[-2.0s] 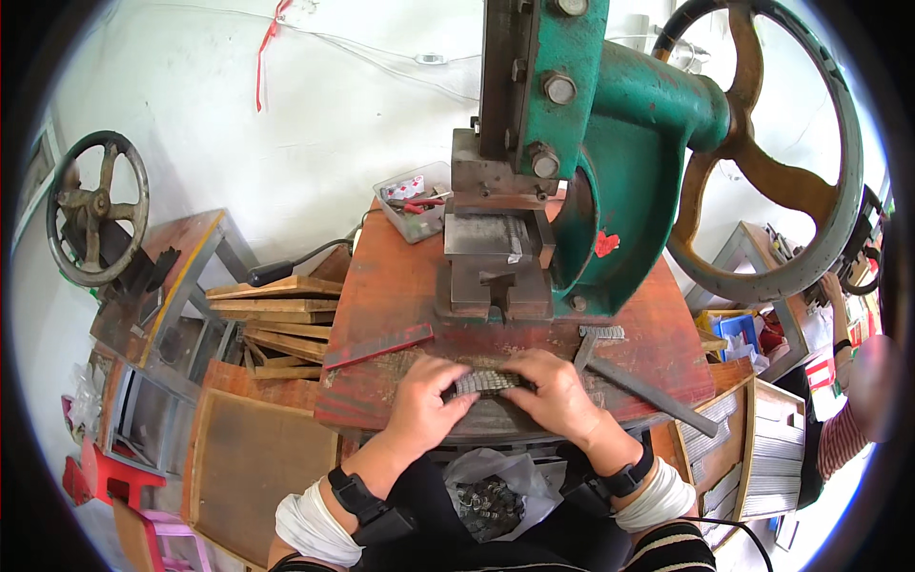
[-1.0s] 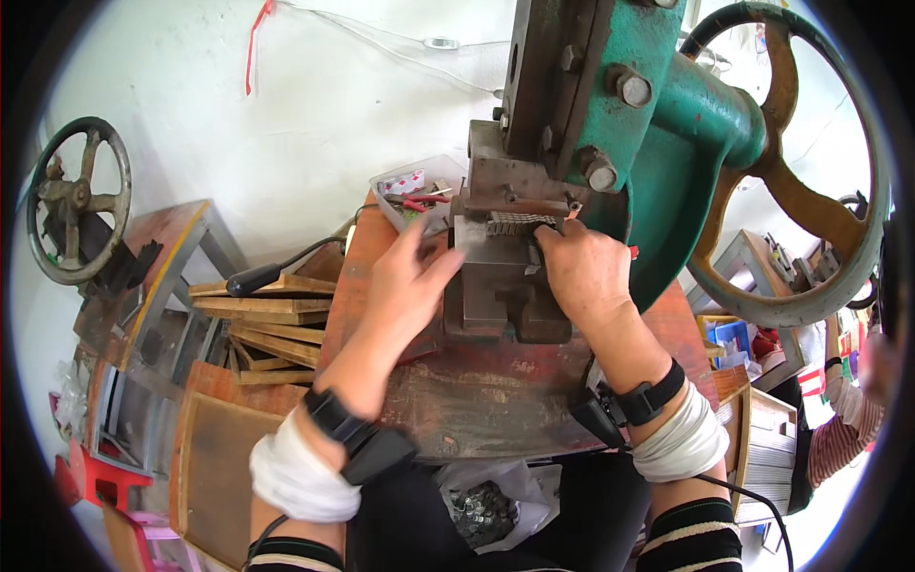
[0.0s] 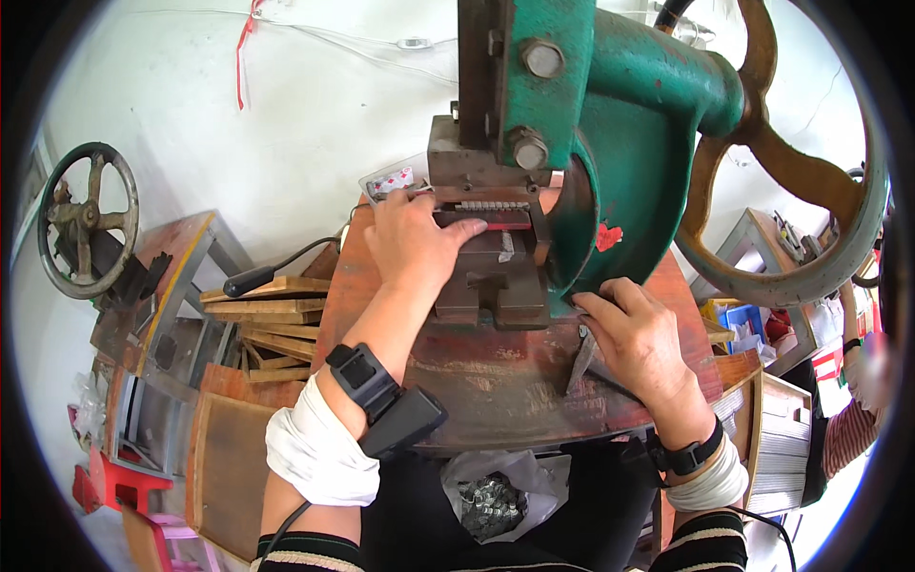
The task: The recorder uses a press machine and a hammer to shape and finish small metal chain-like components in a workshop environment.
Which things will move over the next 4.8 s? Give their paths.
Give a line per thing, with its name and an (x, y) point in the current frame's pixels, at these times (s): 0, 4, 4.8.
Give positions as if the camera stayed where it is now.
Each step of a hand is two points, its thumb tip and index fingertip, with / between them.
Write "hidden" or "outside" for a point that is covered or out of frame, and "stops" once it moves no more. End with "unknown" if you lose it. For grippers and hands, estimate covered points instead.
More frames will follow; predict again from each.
flat red metal bar: (483, 222) (487, 217) (373, 360)
left hand: (477, 229)/(442, 213) (480, 215)/(429, 187) (462, 248)/(442, 216)

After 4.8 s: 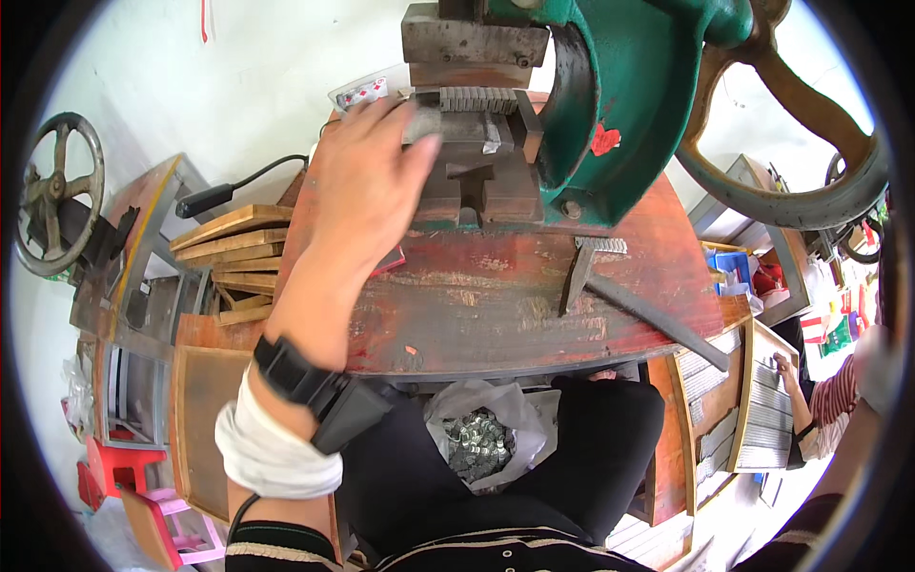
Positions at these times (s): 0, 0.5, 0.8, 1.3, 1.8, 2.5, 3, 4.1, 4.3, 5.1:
stack of metal link bands: (478, 100) (484, 110) (445, 135) (476, 321) (467, 317) (464, 323) (465, 323) (469, 319) (479, 320) (467, 320)
left hand: (438, 139)/(415, 110) (472, 132)/(460, 113) (452, 154)/(432, 146) (468, 343)/(462, 311) (459, 339)/(450, 301) (459, 344)/(452, 314) (471, 343)/(457, 316) (468, 333)/(455, 310) (483, 343)/(477, 317) (468, 342)/(458, 307)

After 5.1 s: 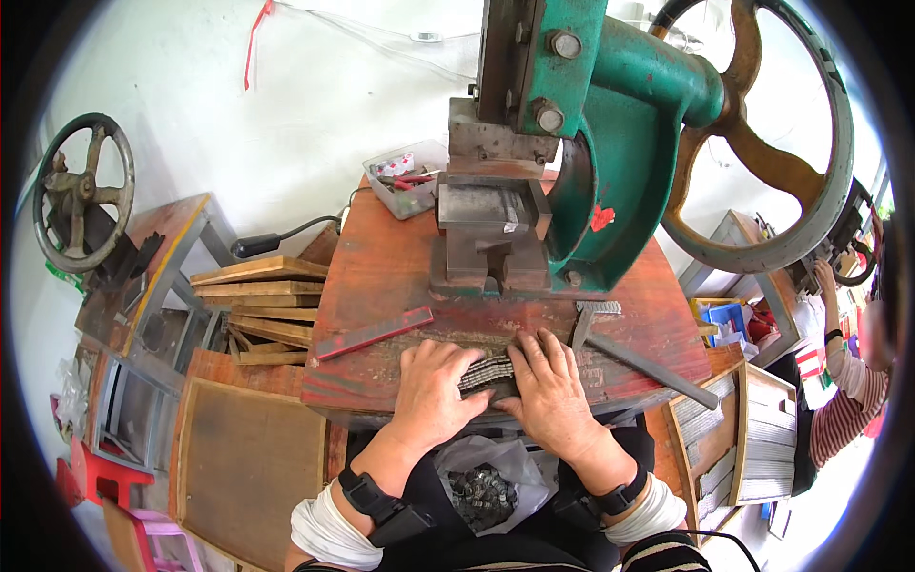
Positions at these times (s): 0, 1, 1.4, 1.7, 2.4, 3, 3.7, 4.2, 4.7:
stack of metal link bands: (486, 372) (480, 375) (481, 374) (485, 368) (528, 362) (538, 363) (480, 356) (491, 364) (514, 365)
left hand: (485, 392)/(479, 361) (490, 389)/(477, 367) (490, 387)/(476, 368) (490, 383)/(476, 362) (529, 383)/(523, 362) (538, 385)/(539, 354) (470, 376)/(460, 348) (485, 383)/(474, 363) (501, 377)/(491, 354)
right hand: (501, 403)/(512, 346) (518, 389)/(496, 365) (523, 387)/(501, 364) (508, 382)/(503, 324) (547, 377)/(547, 310) (560, 369)/(556, 317) (504, 376)/(498, 355) (510, 377)/(515, 351) (532, 377)/(529, 353)

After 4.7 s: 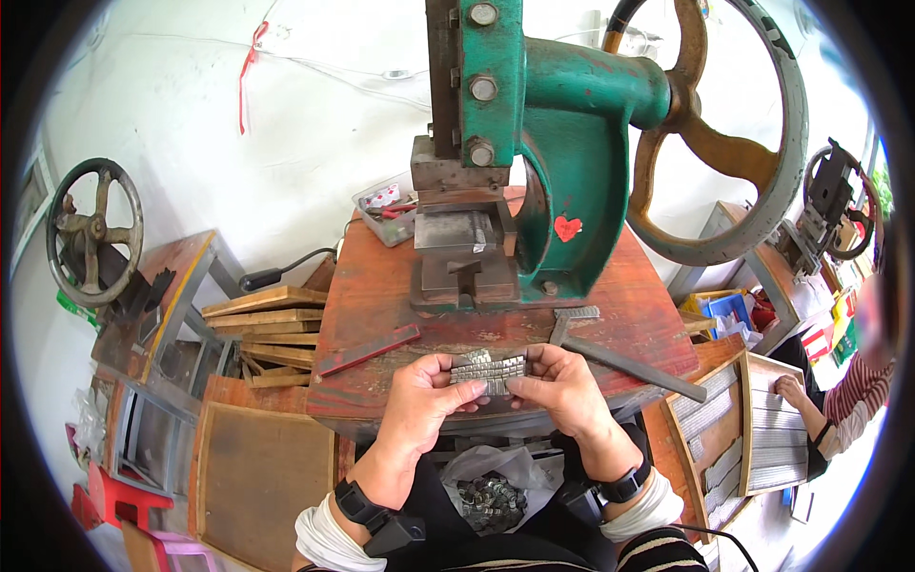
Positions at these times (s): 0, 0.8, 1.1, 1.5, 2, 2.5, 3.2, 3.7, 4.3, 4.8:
stack of metal link bands: (488, 370) (455, 364) stops
single metal link band: hidden hidden (452, 353) (487, 395) (494, 397) (487, 405) (495, 400) (486, 398) (510, 394) (501, 396)
hammer: (622, 363) (622, 363) (622, 363) (622, 363) (626, 367) (572, 421) (577, 417) (632, 379) (615, 372) (615, 372)
left hand: (479, 383)/(471, 363) (450, 372)/(437, 357) (451, 358)/(440, 351) (490, 400)/(484, 397) (495, 404)/(488, 402) (497, 406)/(488, 399) (499, 404)/(489, 399) (490, 400)/(485, 394) (497, 408)/(504, 389) (489, 407)/(494, 389)
right hand: (508, 381)/(506, 359) (473, 371)/(474, 347) (475, 353)/(474, 343) (505, 388)/(502, 373) (585, 355)/(585, 330) (533, 413)/(529, 385) (534, 410)/(538, 380) (578, 364)/(570, 338) (536, 399)/(525, 360) (528, 401)/(518, 359)

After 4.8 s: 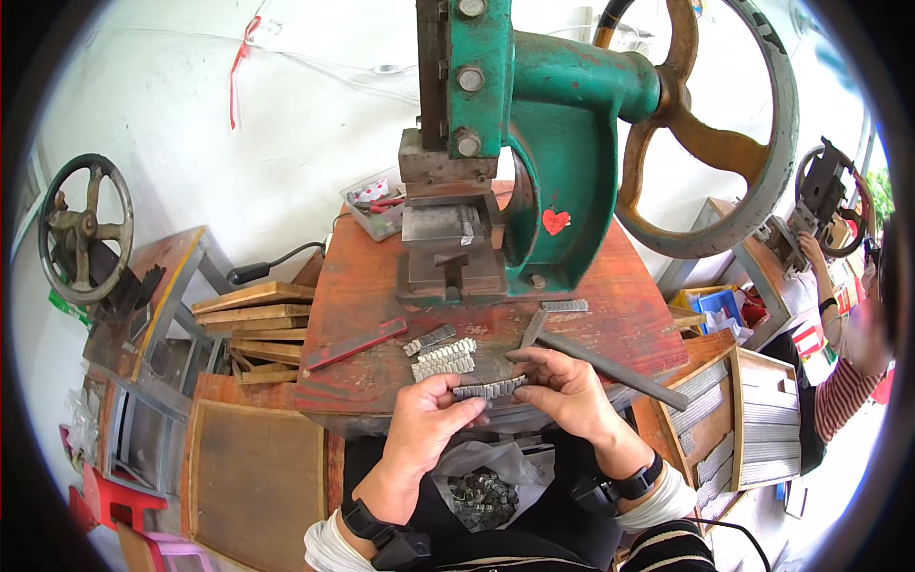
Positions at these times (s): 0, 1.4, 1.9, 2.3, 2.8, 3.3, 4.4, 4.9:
single metal link band: (489, 389) (471, 398) (474, 397) (474, 395) (473, 393) (483, 407) (487, 407) (505, 404)
hammer: (603, 366) (557, 412) (560, 411) (554, 410) (581, 389) (592, 354) stops
left hand: (477, 401)/(482, 382) (479, 398)/(468, 393) (481, 399)/(470, 394) (479, 400)/(468, 395) (471, 399)/(462, 394) (486, 412)/(485, 407) (490, 413)/(493, 403) (509, 412)/(510, 404)
right hand: (516, 394)/(506, 352) (511, 403)/(496, 365) (509, 401)/(498, 361) (508, 397)/(499, 356) (531, 377)/(520, 340) (519, 393)/(504, 357) (509, 416)/(501, 394) (528, 413)/(522, 384)

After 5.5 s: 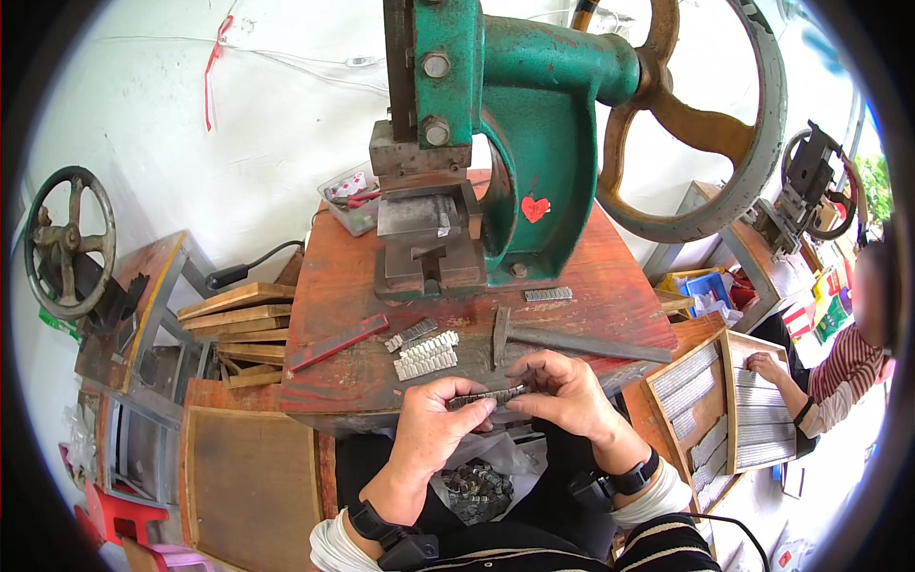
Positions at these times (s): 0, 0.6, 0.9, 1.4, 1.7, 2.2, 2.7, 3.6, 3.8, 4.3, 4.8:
single metal link band: (488, 396) (458, 387) (462, 386) (457, 392) (460, 390) (460, 390) (458, 391) (475, 400) (486, 400) (499, 403) (477, 444)
hammer: (579, 343) (568, 341) (574, 340) (536, 417) (536, 416) (537, 413) (538, 419) (585, 349) stops
left hand: (490, 402)/(490, 392) (457, 394)/(450, 390) (462, 393)/(453, 389) (464, 393)/(455, 389) (466, 393)/(455, 388) (466, 393)/(456, 389) (465, 392)/(455, 390) (486, 408)/(488, 392) (491, 411)/(490, 394) (499, 412)/(494, 396) (479, 450)/(479, 444)
right hand: (509, 406)/(506, 371) (523, 354)/(525, 329) (543, 346)/(542, 315) (513, 411)/(488, 368) (513, 412)/(488, 368) (512, 410)/(486, 366) (508, 408)/(488, 367) (500, 411)/(481, 371) (508, 414)/(494, 380) (519, 417)/(514, 393) (507, 451)/(505, 437)

